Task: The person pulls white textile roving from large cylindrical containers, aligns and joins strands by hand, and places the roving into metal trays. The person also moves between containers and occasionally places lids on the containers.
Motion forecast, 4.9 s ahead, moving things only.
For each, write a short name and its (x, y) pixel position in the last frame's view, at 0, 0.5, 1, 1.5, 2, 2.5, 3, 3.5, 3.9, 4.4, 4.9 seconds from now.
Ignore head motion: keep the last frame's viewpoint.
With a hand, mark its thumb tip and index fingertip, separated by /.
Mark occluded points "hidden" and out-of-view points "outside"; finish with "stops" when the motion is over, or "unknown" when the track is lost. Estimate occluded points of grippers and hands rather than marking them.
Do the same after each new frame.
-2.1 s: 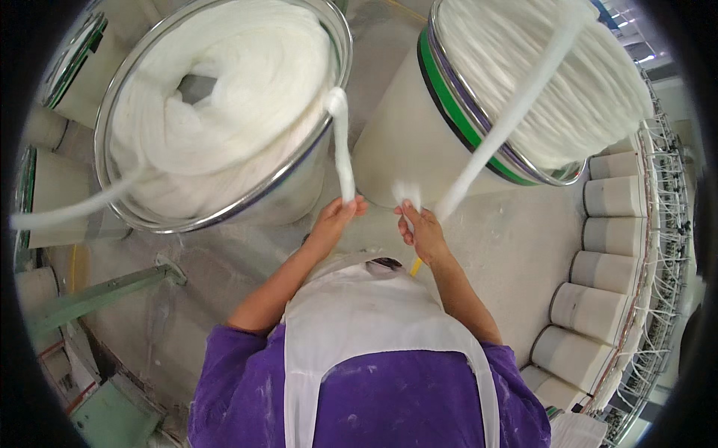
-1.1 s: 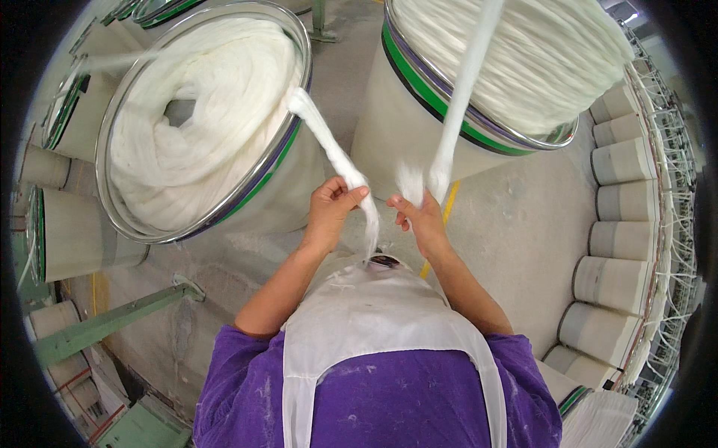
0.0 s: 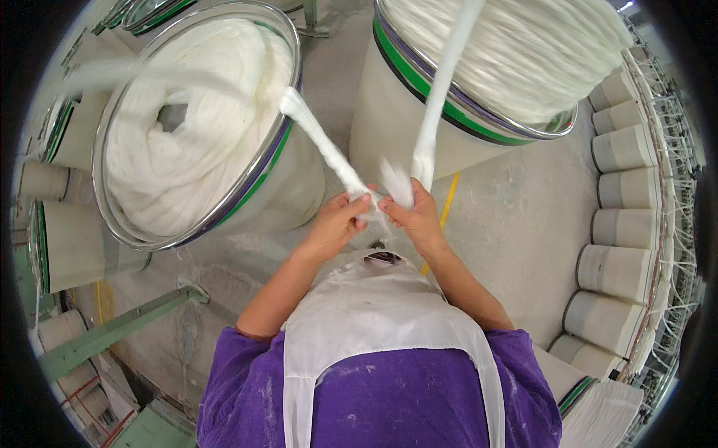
white roving tail: (331, 153) (333, 148) (333, 127) (331, 129) (342, 136) (344, 146) (346, 151) (356, 145) (321, 131) (322, 134) (306, 127)
long white roving strand: (435, 103) (429, 96) (422, 42) (445, 40) (438, 55) (464, 33) (470, 22) (480, 18) (455, 31) (458, 45) (451, 56)
thin wooden stick: hidden hidden hidden hidden (476, 130) (381, 120) (400, 106) (401, 110) (363, 111) (349, 106) (332, 104)
left hand: (363, 199)/(371, 195) (386, 193)/(383, 166) (375, 171)/(379, 138) (382, 176)/(394, 144) (383, 175)/(403, 150) (412, 235)/(411, 195) (414, 215)/(421, 206) (419, 212)/(432, 202) (390, 194)/(409, 184) (368, 184)/(391, 189) (352, 189)/(366, 190)
right hand: (381, 203)/(389, 190) (370, 214)/(375, 189) (332, 267)/(345, 258) (351, 253)/(350, 244) (473, 118)/(446, 158) (366, 123)/(361, 131) (400, 145)/(396, 127) (378, 153)/(397, 132) (354, 131)/(344, 122) (371, 60)/(370, 41) (312, 115)/(344, 112)

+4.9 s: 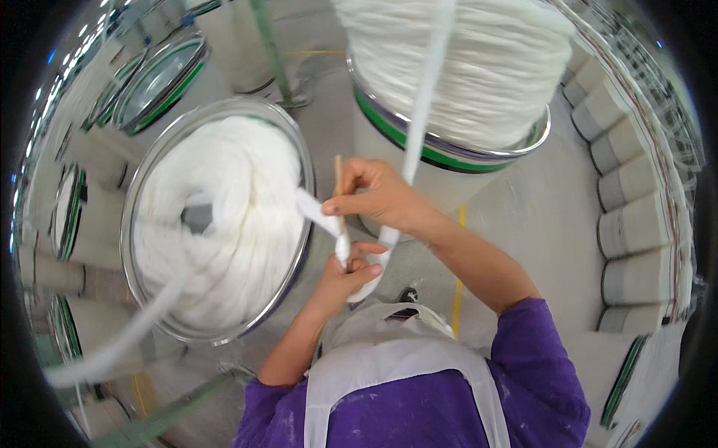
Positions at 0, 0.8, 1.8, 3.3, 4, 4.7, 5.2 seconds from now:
white roving tail: (321, 217) (440, 189) hidden hidden hidden hidden hidden
long white roving strand: (421, 118) (431, 97) hidden hidden hidden hidden hidden
thin wooden stick: (339, 196) (548, 235) (580, 115) outside outside hidden hidden
partly filled green-banded can: hidden (461, 41) (461, 41) (431, 5) outside outside outside
left hand: (372, 257)/(384, 253) (416, 277)/(406, 276) (540, 73)/(537, 69) outside outside outside outside
right hand: (326, 210)/(349, 199) (547, 238)/(545, 241) (573, 111)/(573, 117) outside outside outside outside

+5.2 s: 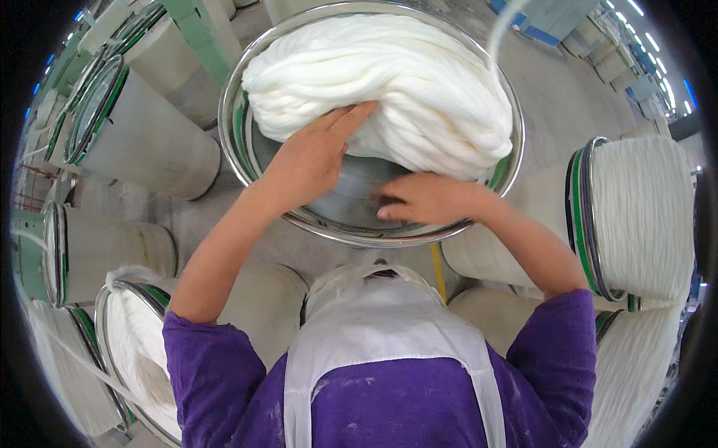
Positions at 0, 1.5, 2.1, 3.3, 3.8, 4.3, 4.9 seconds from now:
partly filled green-banded can: (370, 179) (370, 179) (370, 179) (408, 135) (410, 112) (388, 113) (412, 125)
small coil of white roving: (379, 90) (391, 81) (407, 42) (430, 121) (420, 70) (386, 71) (389, 65)
white roving tail: hidden hidden (352, 184) (410, 165) stops
can heaped with white roving: (583, 218) (583, 218) (583, 218) (598, 233) (597, 233) (579, 265) (582, 239)
left hand: (338, 150)/(371, 104) (363, 138)/(365, 134) (386, 78)/(388, 71) (382, 254)/(358, 238) (401, 172)/(378, 157) (330, 158)/(304, 146) (330, 142)/(317, 123)
right hand: (379, 213)/(379, 199) (302, 154)/(313, 123) (355, 240)/(373, 236) (584, 288)/(591, 295) (552, 231)/(558, 246) (525, 294)/(535, 286) (494, 189)/(505, 167)

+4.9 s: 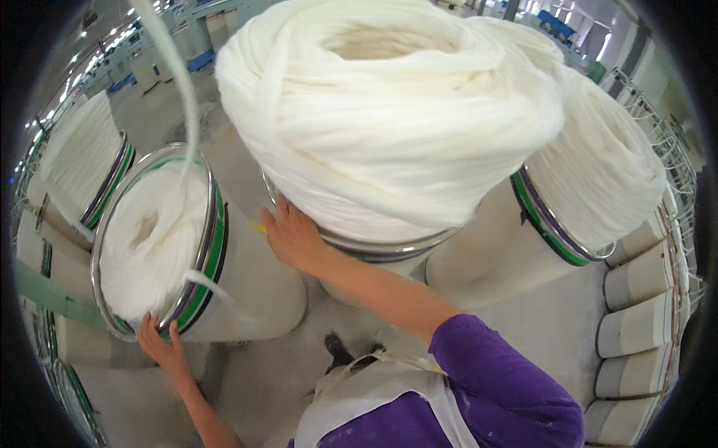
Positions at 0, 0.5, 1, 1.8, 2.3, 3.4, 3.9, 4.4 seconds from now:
partly filled green-banded can: (202, 258) (187, 285) stops
white roving tail: (215, 289) (215, 289) (215, 289) (221, 289) (249, 312) (238, 315) (221, 315) (219, 312)
long white roving strand: (303, 168) (278, 186) (258, 228) (356, 207) (368, 206) (333, 198) (333, 210) (315, 210)
left hand: (170, 323)/(153, 319) (331, 247)/(323, 220) (268, 317)/(296, 302) (243, 302)/(233, 295) (315, 340)/(322, 338) (298, 338)/(300, 322) (285, 339)/(275, 309) (275, 348)/(264, 318)
right hand: (280, 233)/(270, 210) (326, 319)/(314, 305) (396, 331)/(385, 318) (328, 359)/(330, 366) (355, 309)/(357, 329) (328, 337)/(325, 324) (359, 350)/(353, 333) (427, 377)/(412, 369)

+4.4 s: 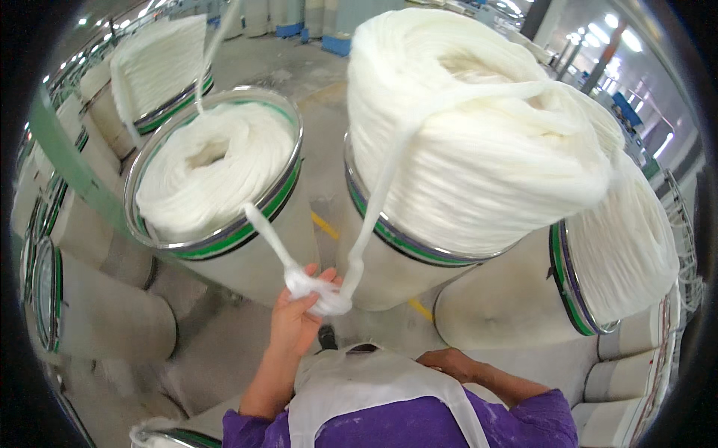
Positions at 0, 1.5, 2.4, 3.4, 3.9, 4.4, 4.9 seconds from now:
thin wooden stick: hidden (355, 251) (297, 247) (290, 173) hidden hidden hidden
white roving tail: (275, 244) (280, 225) (270, 221) (269, 252) (276, 272) stops
long white roving strand: (381, 190) (391, 130) (386, 130) (380, 156) (330, 220) stops
can heaped with white roving: (578, 263) (578, 263) (578, 263) (578, 263) (578, 263) (567, 281) (559, 301)
left hand: (314, 296)/(311, 267) (376, 321)/(383, 312) (345, 296)/(354, 295) (314, 287)/(328, 303) (315, 331)/(321, 330) (374, 414)/(373, 405) outside
right hand: (427, 374)/(415, 363) (366, 282)/(354, 266) (315, 281)/(308, 265) (262, 177)/(250, 186) (552, 285)/(542, 282) (563, 237)/(568, 235) (562, 301)/(565, 297)

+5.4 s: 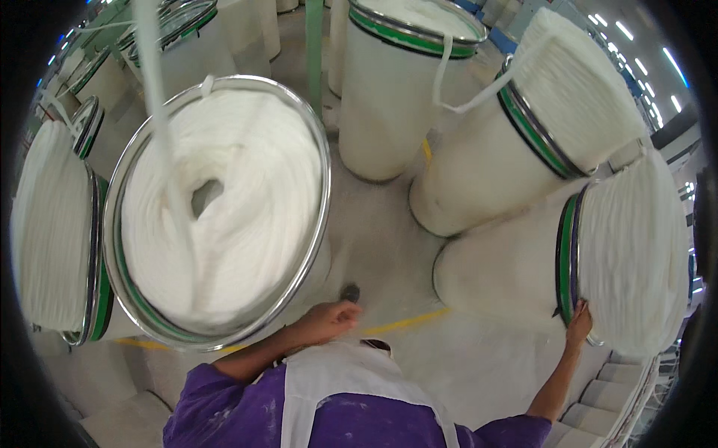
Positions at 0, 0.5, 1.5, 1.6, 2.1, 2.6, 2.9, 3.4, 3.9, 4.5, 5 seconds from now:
thin wooden stick: hidden hidden hidden hidden (294, 230) (282, 240) (298, 316) outside hidden hidden (204, 241)
can heaped with white roving: (578, 258) (553, 255) (516, 265) (516, 257) (499, 238) (490, 237) (468, 239) stops
partly filled green-banded can: (222, 218) (222, 218) (251, 122) (263, 112) (291, 127) stops
long white roving strand: hidden hidden hidden hidden hidden hidden hidden outside (77, 118) (315, 202) (253, 171)
left hand: (354, 323)/(357, 311) (188, 345)/(173, 323) (247, 188)/(241, 164) (235, 162)/(226, 145) (191, 102)/(188, 87) (161, 56)/(160, 30) unknown
right hand: (579, 301)/(581, 301) (581, 317)/(581, 317) (357, 288)/(380, 285) (333, 268)/(360, 265) (292, 229)/(329, 223) (275, 235)/(314, 228) outside outside outside (217, 257)/(242, 237) (179, 230)/(203, 203)

